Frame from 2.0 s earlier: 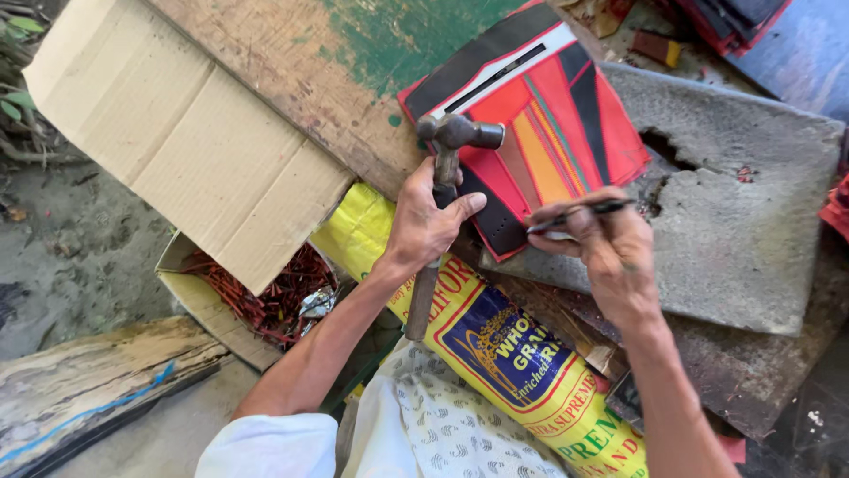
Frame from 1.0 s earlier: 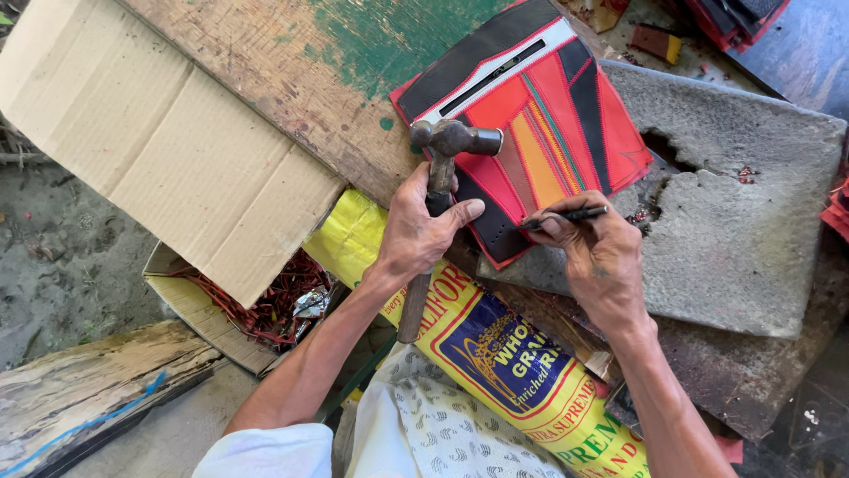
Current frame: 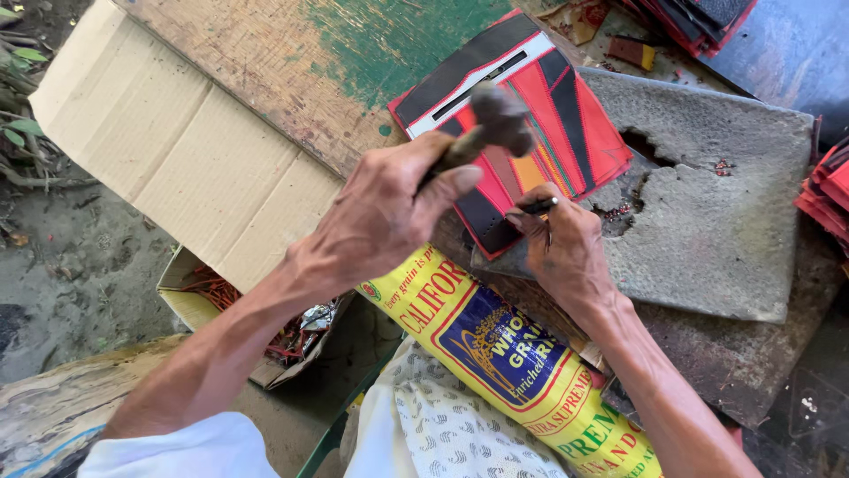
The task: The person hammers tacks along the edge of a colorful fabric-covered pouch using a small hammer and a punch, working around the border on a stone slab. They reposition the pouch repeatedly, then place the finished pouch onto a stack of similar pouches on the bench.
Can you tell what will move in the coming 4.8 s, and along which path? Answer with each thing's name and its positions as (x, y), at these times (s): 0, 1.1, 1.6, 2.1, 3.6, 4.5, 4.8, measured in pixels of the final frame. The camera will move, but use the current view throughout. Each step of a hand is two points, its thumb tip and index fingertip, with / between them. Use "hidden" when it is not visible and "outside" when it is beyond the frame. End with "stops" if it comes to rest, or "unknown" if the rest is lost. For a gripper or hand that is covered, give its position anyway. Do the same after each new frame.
ball-peen hammer with wooden handle: (444, 162) (423, 257) (369, 261) (367, 257) (368, 256) (369, 257) (369, 250)
thin black metal hole punch: (533, 208) (555, 232) (549, 233) (547, 234) (546, 233) stops
left hand: (471, 178)/(448, 181) (442, 268)/(428, 258) (390, 252)/(388, 269) (384, 243)/(384, 261) (386, 244)/(384, 259) (387, 246)/(383, 254) (394, 238)/(383, 250)
right hand: (519, 210)/(525, 204) (548, 228)/(552, 226) (535, 235)/(538, 231) (533, 237)/(540, 230) (530, 237)/(536, 230) (522, 231)/(529, 227) (520, 231)/(528, 226)

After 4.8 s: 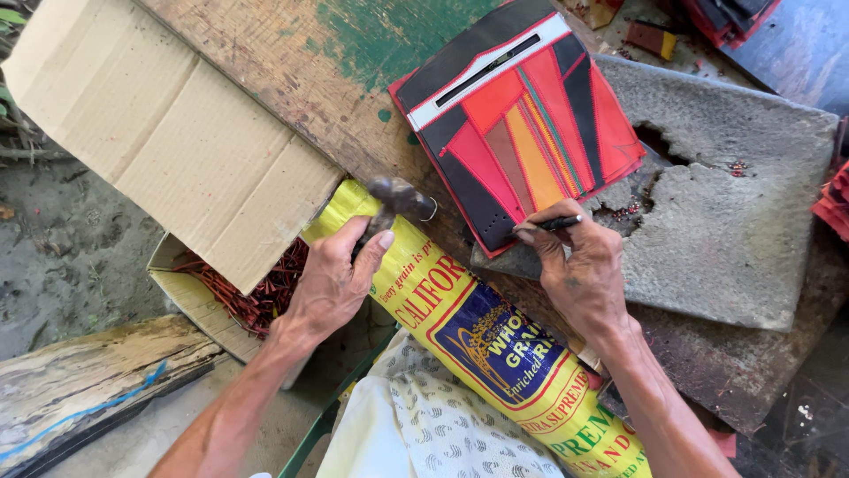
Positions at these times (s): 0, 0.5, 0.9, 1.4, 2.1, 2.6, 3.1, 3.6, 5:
ball-peen hammer with wooden handle: (365, 243) (459, 231) (456, 234) (437, 211) (442, 210) (503, 206) (458, 218) (448, 208) (298, 170)
thin black metal hole punch: (547, 227) (547, 223) (547, 219) (548, 215) (549, 216) (548, 215) (548, 214) (547, 212) (569, 231)
left hand: (391, 232)/(379, 244) (524, 237)/(498, 215) (529, 240)/(508, 222) (503, 222)/(466, 202) (512, 224)/(475, 203) (575, 228)/(538, 198) (523, 230)/(482, 217) (513, 220)/(478, 203) (442, 197)/(429, 183)
right hand: (524, 229)/(532, 223) (525, 226)/(526, 218) (524, 221)/(529, 209) (539, 212)/(537, 206) (535, 217)/(535, 205) (530, 224)/(532, 213) (534, 211)/(533, 198) (537, 211)/(531, 199) (579, 216)/(555, 218)

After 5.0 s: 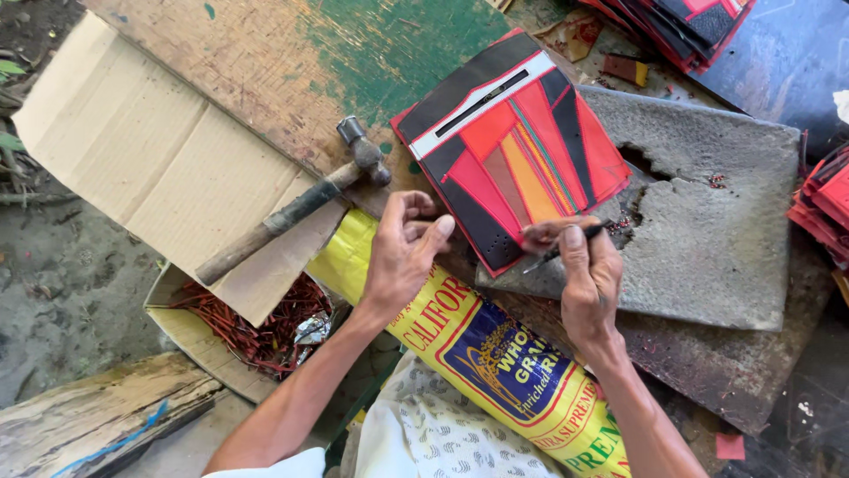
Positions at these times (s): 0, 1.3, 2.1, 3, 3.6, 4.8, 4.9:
ball-peen hammer with wooden handle: (308, 202) (308, 202) (308, 202) (298, 203) (291, 224) (508, 252) (499, 253)
thin black metal hole punch: (566, 247) (628, 248) (554, 234) (544, 234) (543, 232) hidden hidden
red and black patchwork pouch panels: (511, 146) (519, 160) (529, 152) (536, 158) stops
left hand: (444, 221)/(431, 208) (487, 232)/(480, 200) (490, 240)/(484, 193) (343, 193)/(320, 179) (332, 218)/(316, 212) (542, 267)/(539, 234) (547, 260)/(530, 234)
right hand: (575, 232)/(552, 235) (622, 242)/(614, 240) (545, 234)/(546, 230) (534, 234)/(533, 231) (536, 231)/(533, 231) (532, 240)/(528, 241) (527, 240)/(523, 243)

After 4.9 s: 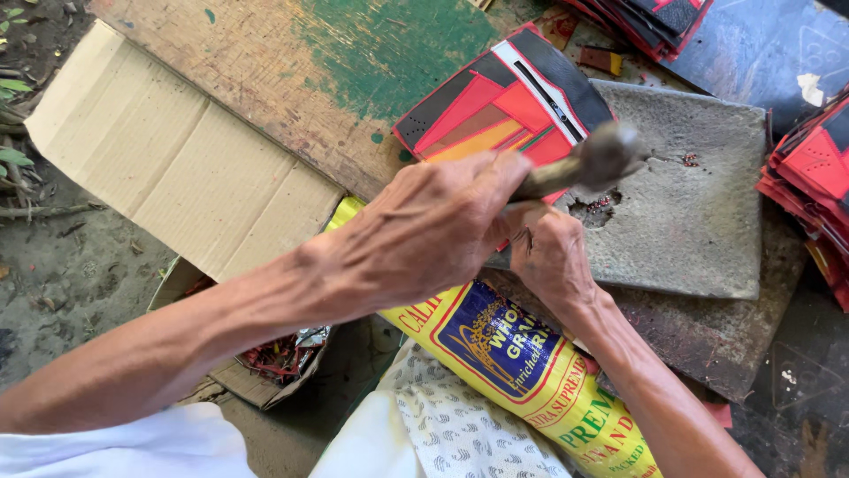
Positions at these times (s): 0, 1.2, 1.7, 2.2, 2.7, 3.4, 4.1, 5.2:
ball-peen hammer with wooden handle: (471, 202) (410, 191) (408, 190) (412, 190) (427, 191) (456, 196) (417, 183) (458, 199)
left hand: (521, 219)/(505, 195) (461, 193)/(435, 187) (460, 195)/(431, 188) (463, 195)/(433, 189) (479, 197)/(450, 189) (510, 187)/(489, 181) (463, 191)/(436, 183) (511, 197)/(484, 187)
right hand: (511, 219)/(508, 222) (527, 198)/(523, 203) (524, 203)/(522, 207) (520, 206)/(518, 207) (515, 211)/(514, 203) (507, 215)/(507, 210) (521, 199)/(521, 204) (515, 207)/(517, 205)

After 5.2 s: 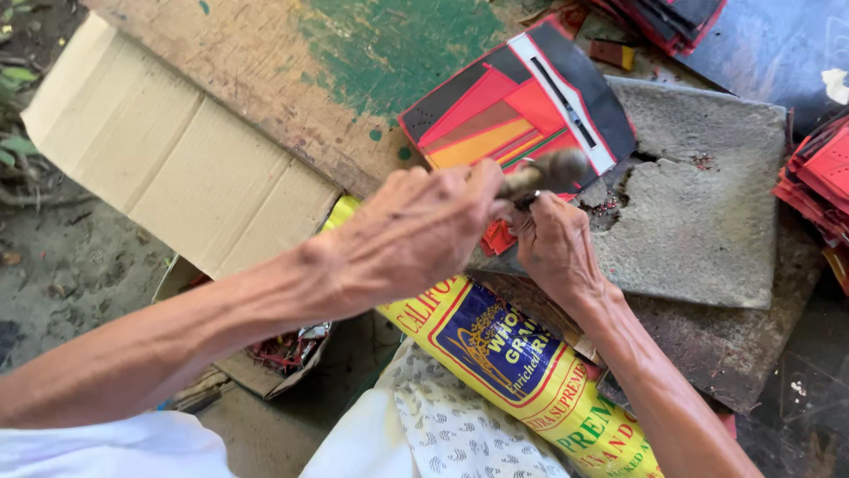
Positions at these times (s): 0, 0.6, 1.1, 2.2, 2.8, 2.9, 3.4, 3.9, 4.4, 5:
ball-peen hammer with wooden handle: (451, 210) (427, 199) (432, 199) (423, 219) (422, 211) (422, 210) (422, 211) (405, 182) (451, 203) (403, 235)
left hand: (510, 205)/(482, 193) (480, 204)/(447, 193) (488, 205)/(456, 193) (467, 209)/(437, 208) (464, 206)/(438, 193) (465, 205)/(439, 193) (465, 205)/(439, 195) (449, 164)/(425, 176) (524, 196)/(504, 176) (453, 231)/(428, 225)
right hand: (517, 209)/(519, 207) (525, 198)/(528, 199) (522, 199)/(520, 189) (544, 189)/(540, 196) (536, 205)/(533, 203) (535, 205)/(531, 203) (532, 205)/(528, 204) (529, 204)/(519, 204) (518, 205)/(514, 204) (530, 196)/(532, 202)

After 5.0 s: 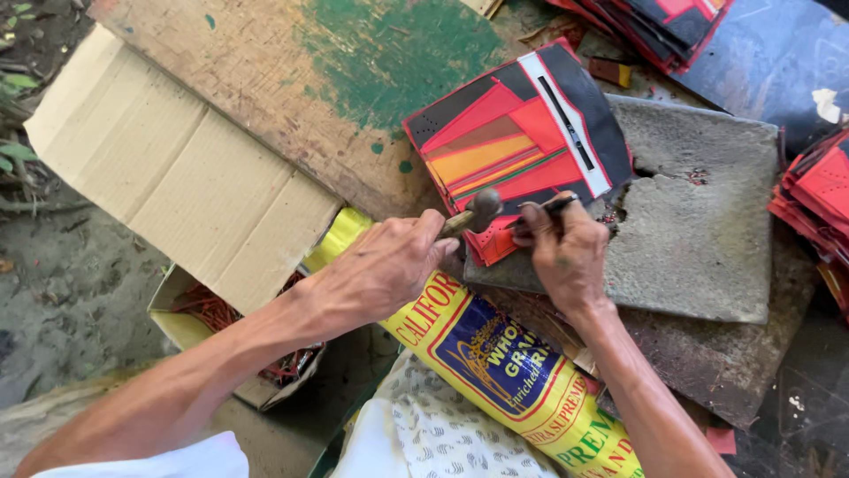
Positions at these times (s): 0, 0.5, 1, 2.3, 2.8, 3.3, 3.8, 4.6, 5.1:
ball-peen hammer with wooden handle: (405, 248) (401, 251) (402, 248) (399, 246) (496, 215) (448, 218) (429, 214) (537, 193) (431, 221)
thin black metal hole punch: (541, 212) (540, 232) (538, 234) (532, 235) (535, 231) (538, 228) (536, 228) (538, 222) (538, 219)
left hand: (454, 244)/(430, 239) (444, 251)/(419, 243) (443, 250)/(418, 243) (451, 241)/(427, 235) (551, 229)/(522, 207) (502, 227)/(473, 215) (483, 224)/(451, 213) (572, 218)/(544, 191) (490, 226)/(459, 217)
right hand: (529, 210)/(532, 216) (534, 232)/(529, 233) (530, 233)/(528, 234) (530, 236)/(522, 232) (521, 243)/(528, 242) (525, 232)/(526, 223) (528, 227)/(530, 224) (522, 235)/(522, 229) (527, 215)/(523, 204)

